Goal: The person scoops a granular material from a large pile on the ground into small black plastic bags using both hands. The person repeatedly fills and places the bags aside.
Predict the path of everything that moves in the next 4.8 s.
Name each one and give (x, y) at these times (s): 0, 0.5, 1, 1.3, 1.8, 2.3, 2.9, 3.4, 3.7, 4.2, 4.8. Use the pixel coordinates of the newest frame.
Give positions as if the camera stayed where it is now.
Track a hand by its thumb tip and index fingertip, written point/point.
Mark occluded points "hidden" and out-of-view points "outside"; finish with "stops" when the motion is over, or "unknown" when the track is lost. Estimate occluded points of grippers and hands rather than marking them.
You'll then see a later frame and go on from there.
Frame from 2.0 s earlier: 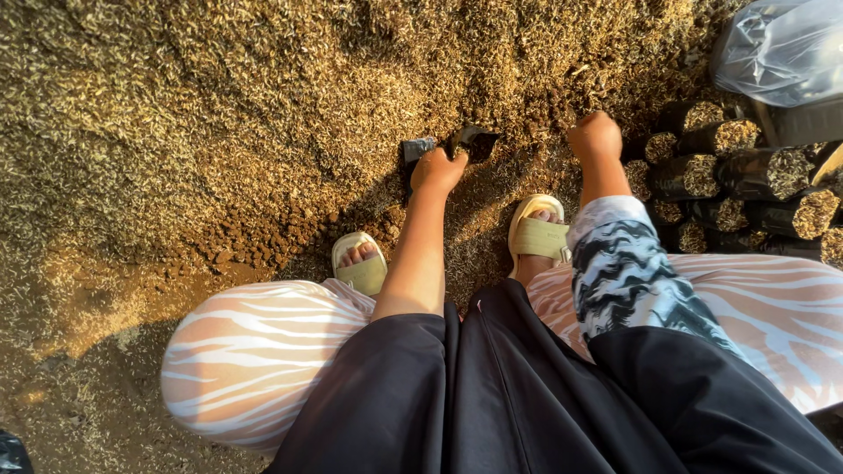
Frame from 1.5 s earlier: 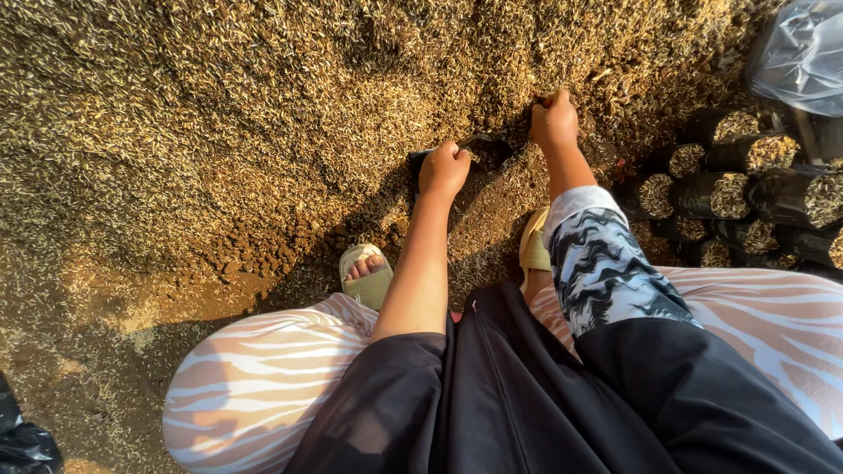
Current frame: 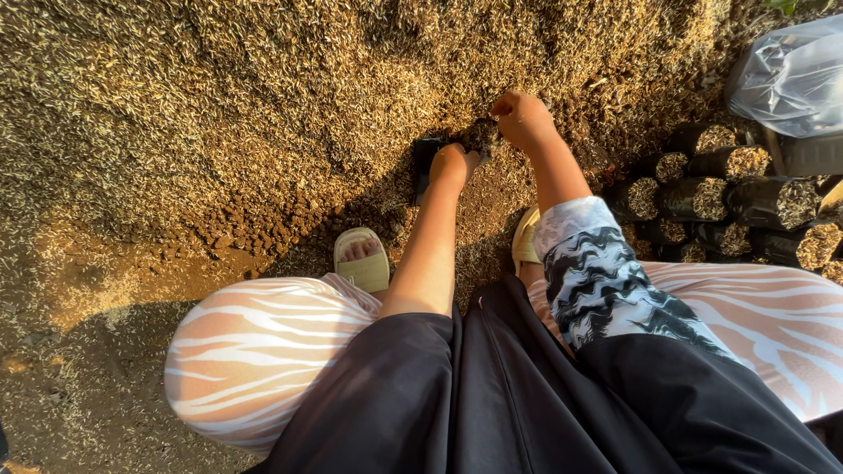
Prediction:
left hand: (474, 154)/(464, 161) (464, 147)/(457, 144) (469, 157)/(460, 163) (473, 159)/(460, 162) (476, 158)/(467, 158) (471, 154)/(473, 168) (464, 156)/(464, 159) (474, 151)/(463, 164) (473, 151)/(463, 158) (470, 135)/(464, 134) (468, 130)/(462, 139)
right hand: (505, 127)/(492, 110) (494, 156)/(504, 165) (505, 112)/(487, 67) (515, 105)/(505, 86) (493, 146)/(486, 128) (500, 151)/(480, 126) (487, 173)/(472, 139) (484, 150)/(507, 146) (482, 150)/(499, 142) (483, 132)/(495, 123) (514, 134)/(494, 104)

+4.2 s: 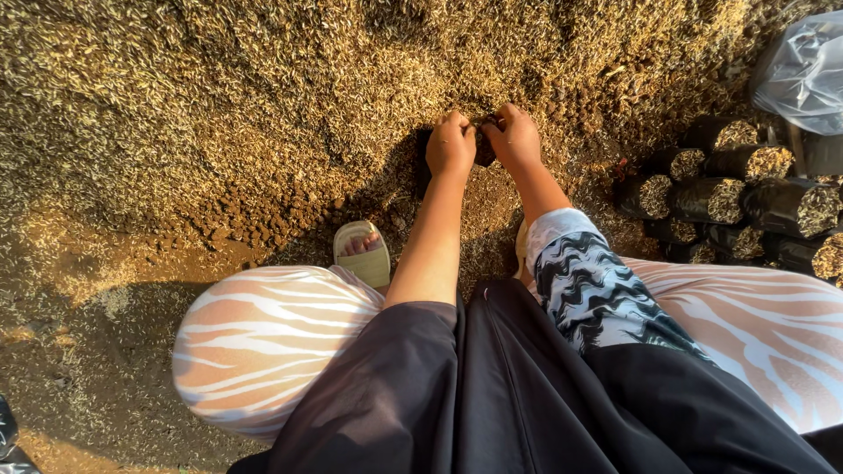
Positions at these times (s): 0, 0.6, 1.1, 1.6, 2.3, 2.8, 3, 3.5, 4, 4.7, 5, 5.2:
left hand: (471, 130)/(465, 129) (469, 125)/(462, 134) (474, 141)/(460, 151) (472, 149)/(469, 152) (475, 150)/(468, 161) (480, 151)/(470, 162) (481, 152)/(470, 166) (470, 149)/(462, 150) (467, 149)/(466, 159) (463, 140)/(457, 144) (466, 139)/(459, 145) (470, 141)/(459, 147)
right hand: (484, 127)/(497, 118) (516, 130)/(496, 98) (526, 129)/(526, 115) (507, 140)/(486, 120) (506, 149)/(489, 129) (514, 162)/(520, 133) (514, 152)/(514, 141) (496, 136)/(486, 121) (501, 166)/(478, 143) (479, 109)/(483, 74) (501, 105)/(502, 88) (505, 112)/(506, 99)

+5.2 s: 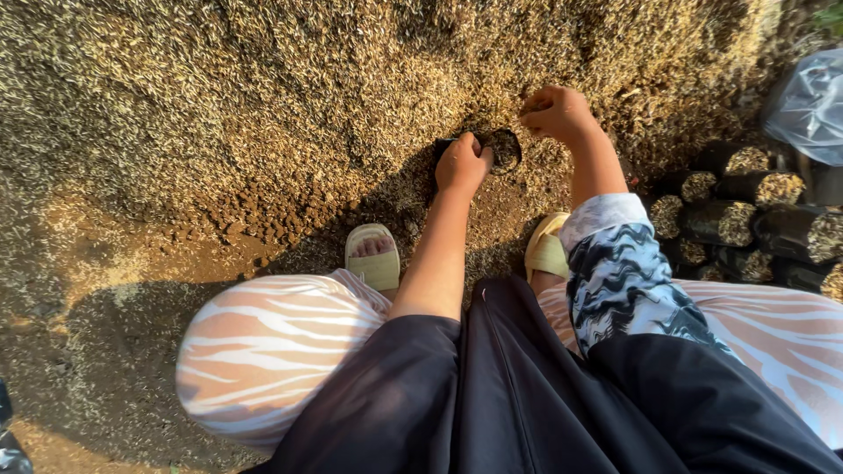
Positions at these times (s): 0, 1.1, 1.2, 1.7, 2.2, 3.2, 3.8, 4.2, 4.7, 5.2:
small black plastic planting bag: (501, 149) (499, 155) (498, 153) (499, 155) (495, 158) (502, 146) (666, 206) (781, 248) (685, 252) hidden
left hand: (487, 151)/(476, 157) (488, 145)/(482, 140) (490, 142)/(484, 138) (494, 146)/(482, 139) (487, 157)/(470, 143) (499, 142)/(491, 156) (840, 146)/(825, 129) outside outside/(813, 172) (761, 141)/(732, 123)
right hand: (523, 124)/(524, 112) (510, 150)/(523, 135) (504, 145)/(514, 136) (504, 147)/(516, 139) (498, 161)/(517, 149) (500, 154)/(507, 126) unknown

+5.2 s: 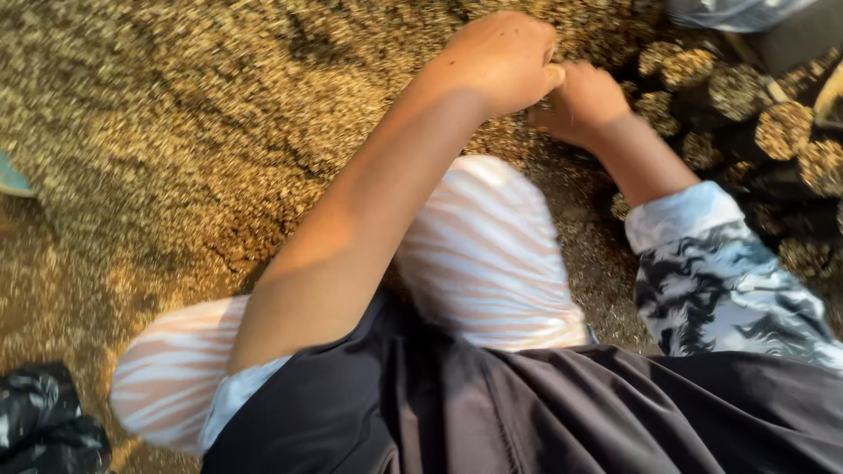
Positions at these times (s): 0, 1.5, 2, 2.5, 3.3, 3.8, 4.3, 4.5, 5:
stack of flat black plastic bags: hidden (346, 128) (281, 149) (292, 151) (300, 162) (289, 206) stops
small black plastic planting bag: hidden hidden hidden hidden (372, 97) (355, 115) (345, 111) (339, 108) (352, 117)
left hand: (554, 75)/(532, 66) (365, 129)/(355, 120) (316, 120)/(327, 119) (330, 126)/(338, 125) (337, 144)/(341, 142) (357, 117)/(362, 121) (350, 115)/(353, 116) stops
right hand: (533, 121)/(545, 94) (361, 83)/(350, 83) (320, 128)/(318, 116) (342, 123)/(343, 121) (381, 100)/(384, 101) (364, 114)/(364, 113) (347, 110)/(353, 116) (348, 108)/(350, 109) (354, 114)/(354, 118)

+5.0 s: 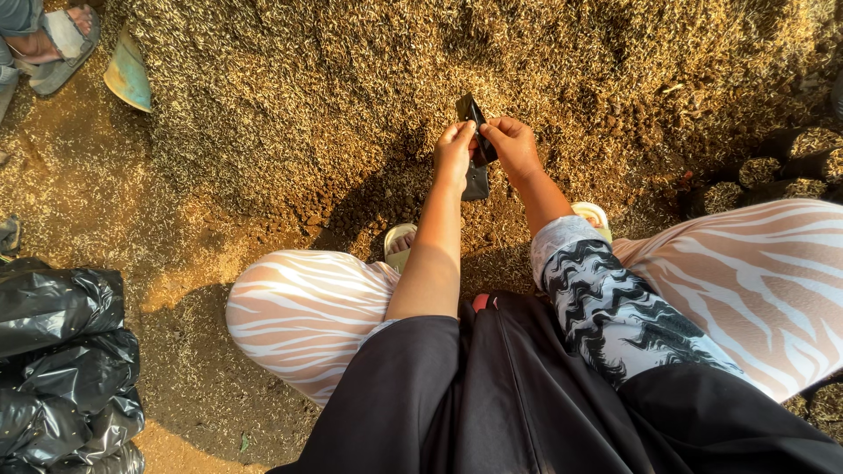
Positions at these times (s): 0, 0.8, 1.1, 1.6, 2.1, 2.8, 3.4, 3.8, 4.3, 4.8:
small black plastic planting bag: (477, 126) (502, 118) (502, 122) (496, 121) (492, 132) (496, 131) (497, 143) (513, 134) (491, 137) (493, 129)
left hand: (470, 124)/(475, 127) (507, 144)/(501, 145) (498, 143)/(491, 148) (485, 127)/(484, 136) (480, 142)/(470, 124) (477, 142)/(471, 143) (472, 154)/(470, 146) (491, 122)/(486, 127) (460, 138)/(463, 146) (467, 132)/(467, 141)
right hand: (483, 125)/(481, 128) (509, 118)/(511, 120) (511, 119)/(515, 122) (490, 131)/(503, 108) (517, 127)/(513, 121) (501, 137)/(525, 129) (507, 151)/(517, 143) (530, 138)/(523, 134) (522, 137)/(513, 140) (503, 122)/(517, 118)

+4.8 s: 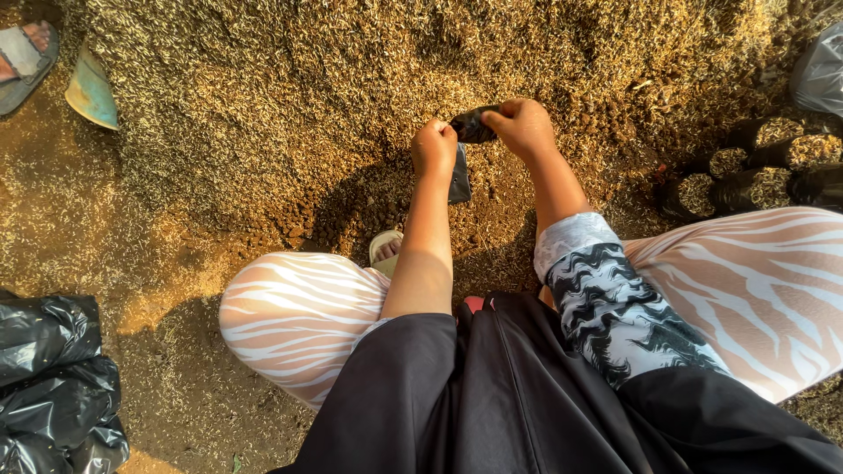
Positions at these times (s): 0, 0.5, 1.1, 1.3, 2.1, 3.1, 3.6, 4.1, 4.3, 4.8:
small black plastic planting bag: (476, 124) (484, 121) (508, 123) (516, 115) (490, 142) (509, 139) (482, 136) (495, 150) (497, 156) (506, 151)
left hand: (449, 127)/(450, 137) (452, 127)/(453, 135) (481, 137)/(485, 132) (475, 135)/(483, 133) (474, 124)/(471, 127) (508, 141)/(501, 133) (468, 130)/(470, 135) (485, 143)/(479, 150) (488, 148)/(482, 147) (498, 141)/(492, 137)
right hand: (485, 116)/(499, 111) (485, 135)/(487, 131) (527, 91)/(513, 102) (506, 117)/(500, 124) (495, 136)/(481, 138) (525, 94)/(489, 130) (561, 139)/(568, 152) (505, 89)/(533, 65) (500, 116)/(513, 76) (530, 95)/(533, 85)

